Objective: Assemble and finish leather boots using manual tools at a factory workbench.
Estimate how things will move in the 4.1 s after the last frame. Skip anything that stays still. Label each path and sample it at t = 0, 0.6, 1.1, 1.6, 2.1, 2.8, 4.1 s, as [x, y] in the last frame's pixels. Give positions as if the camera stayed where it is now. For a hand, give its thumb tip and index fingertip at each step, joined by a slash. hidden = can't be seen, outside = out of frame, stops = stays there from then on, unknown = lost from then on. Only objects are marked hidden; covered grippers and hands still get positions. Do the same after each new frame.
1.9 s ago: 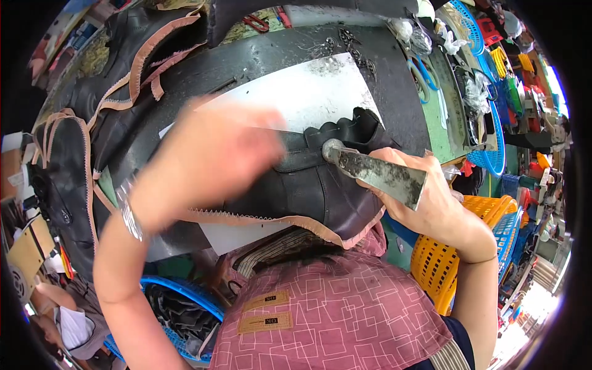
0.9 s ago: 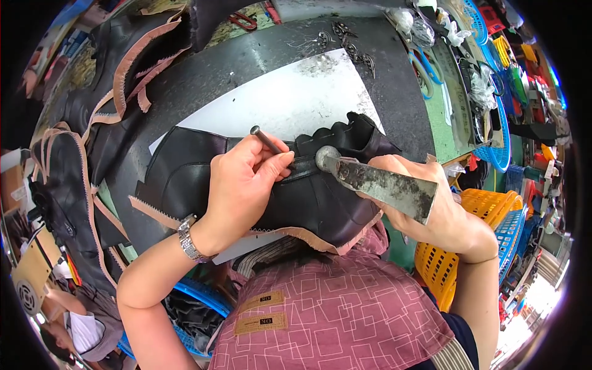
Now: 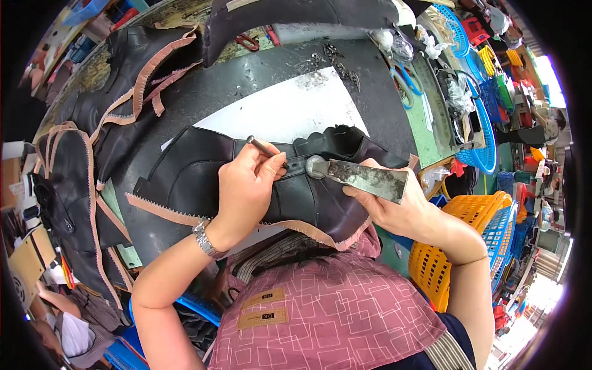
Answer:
metal cobbler's hammer with wooden handle: [359, 177] [418, 200] [358, 170] [357, 161] [346, 176] [402, 142] [415, 121]
thin metal hole punch: [265, 151] [282, 164] [247, 151] [254, 150] [242, 149] [240, 143] [207, 114]
left hand: [282, 155]/[276, 157] [284, 174]/[277, 168] [259, 152]/[260, 154] [268, 155]/[263, 156] [257, 150]/[255, 154] [253, 144]/[251, 147] [311, 228]/[310, 218]
right hand: [350, 194]/[348, 180] [367, 211]/[381, 211] [348, 190]/[339, 178] [351, 188]/[346, 174] [339, 195]/[328, 181] [389, 156]/[385, 137] [322, 235]/[320, 221]

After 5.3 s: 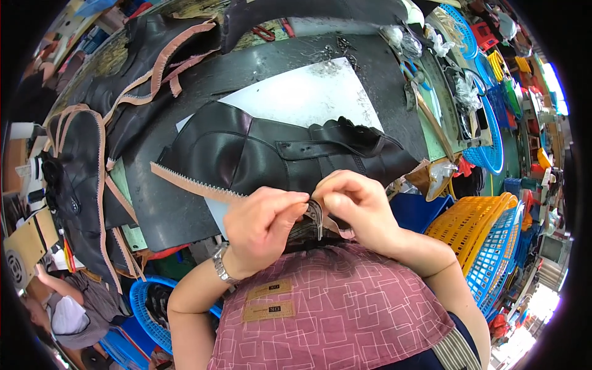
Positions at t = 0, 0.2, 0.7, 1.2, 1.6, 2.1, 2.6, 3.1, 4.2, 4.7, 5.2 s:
black leather boot upper with tan trim: [278, 162] [278, 162] [278, 162] [278, 162] [278, 162] [285, 175] [289, 212] [290, 229] [313, 212] [313, 212] [307, 219]
small metal buckle ornament: [314, 213] [319, 232] [324, 233] [326, 249] [320, 242] [314, 192] [321, 209] [311, 223] [320, 219] [319, 217] [316, 201]
left hand: [307, 209]/[306, 197] [313, 209]/[323, 206] [312, 246]/[316, 241] [313, 257]/[318, 244] [317, 231]/[312, 233] [270, 161]/[277, 119] [293, 208]/[298, 192] [296, 222]/[297, 211] [306, 229]/[297, 210] [307, 230]/[295, 213] [304, 212]/[299, 201]
right hand: [320, 210]/[318, 199] [323, 232]/[326, 216] [347, 235]/[337, 229] [331, 258]/[334, 238] [317, 244]/[311, 225] [325, 194]/[336, 181] [334, 207]/[342, 194] [324, 223]/[334, 215] [328, 220]/[324, 218] [325, 212]/[317, 214] [330, 197]/[335, 184]

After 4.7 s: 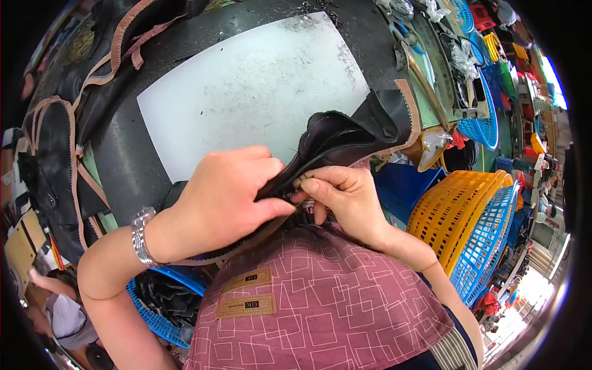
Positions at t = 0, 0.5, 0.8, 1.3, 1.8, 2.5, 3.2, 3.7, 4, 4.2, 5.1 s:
metal cobbler's hammer with wooden handle: [416, 72] [416, 72] [416, 72] [416, 72] [416, 72] [412, 4] [372, 150] [365, 200] [348, 84] [344, 87] [341, 202]
black leather boot upper with tan trim: [287, 183] [279, 190] [276, 186] [277, 183] [280, 175] [256, 74] [260, 118] [266, 116] stops
small metal buckle ornament: [296, 188] [291, 169] [283, 163] [281, 162] hidden hidden hidden hidden hidden hidden hidden
left hand: [282, 204]/[266, 185] [276, 183]/[272, 170] [273, 174]/[269, 165] [270, 171]/[258, 160] [266, 170]/[259, 157] [224, 108]/[253, 96] [245, 169]/[264, 141] [255, 162]/[267, 138] [256, 162]/[267, 138] [256, 163]/[267, 138] [249, 168]/[254, 150]
right hand: [303, 183]/[294, 185] [308, 164]/[312, 149] [302, 156]/[299, 148] [303, 153]/[297, 146] [293, 159]/[295, 138] [449, 52]/[451, 42] [367, 160]/[347, 121] [359, 167]/[349, 154] [314, 96]/[353, 114] [304, 114]/[342, 122] [336, 161]/[329, 156]

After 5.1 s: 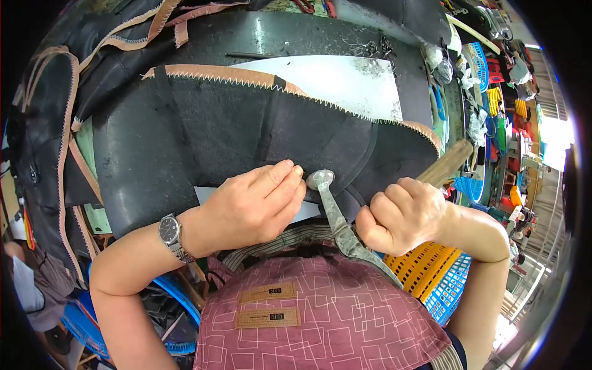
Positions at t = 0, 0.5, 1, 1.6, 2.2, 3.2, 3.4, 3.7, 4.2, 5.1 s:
metal cobbler's hammer with wooden handle: [352, 240] [346, 132] [397, 155] [435, 144] [451, 145] [325, 203] [353, 148] [346, 148] [385, 201] [385, 171]
thin metal hole punch: [248, 55] [248, 55] [248, 55] [248, 55] [248, 55] [248, 55] [248, 55] [248, 55] [248, 55] [311, 120]
black leather boot upper with tan trim: [291, 137] [269, 138] [282, 123] [50, 120] [35, 138] stops
black leather boot upper with tan trim: hidden hidden hidden hidden hidden [270, 150] [275, 151] [274, 149] [266, 151] [295, 175]
small metal buckle ornament: hidden hidden hidden [19, 147] hidden [28, 132] stops
left hand: [286, 201]/[298, 185] [287, 198]/[295, 188] [299, 191]/[309, 178] unknown
right hand: [373, 214]/[374, 212] [338, 174]/[356, 160] [387, 173]/[384, 153] [428, 124]/[435, 120] [440, 136]/[444, 139] [358, 180]/[354, 163] [359, 146]/[364, 133] [355, 143]/[358, 134] [398, 200]/[394, 167] [387, 179]/[390, 157]

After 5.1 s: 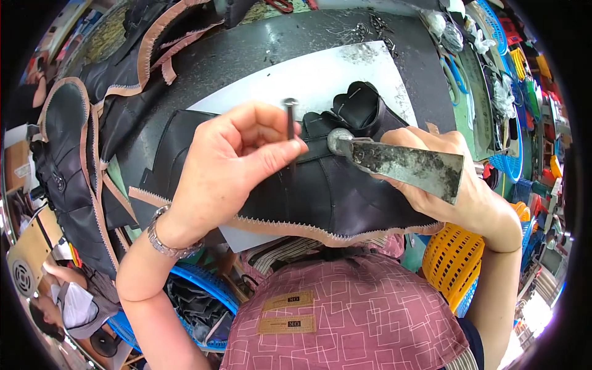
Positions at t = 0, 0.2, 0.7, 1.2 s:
metal cobbler's hammer with wooden handle: [398, 164] [397, 166] [398, 165] [405, 152]
thin metal hole punch: [290, 129] [274, 134] [276, 124] [310, 156]
left hand: [295, 148]/[292, 123] [289, 139]/[288, 124] [294, 131]/[288, 128] [305, 159]/[300, 157]
right hand: [395, 175]/[392, 151] [388, 186]/[390, 152] [388, 182]/[389, 156] [382, 175]/[375, 157]

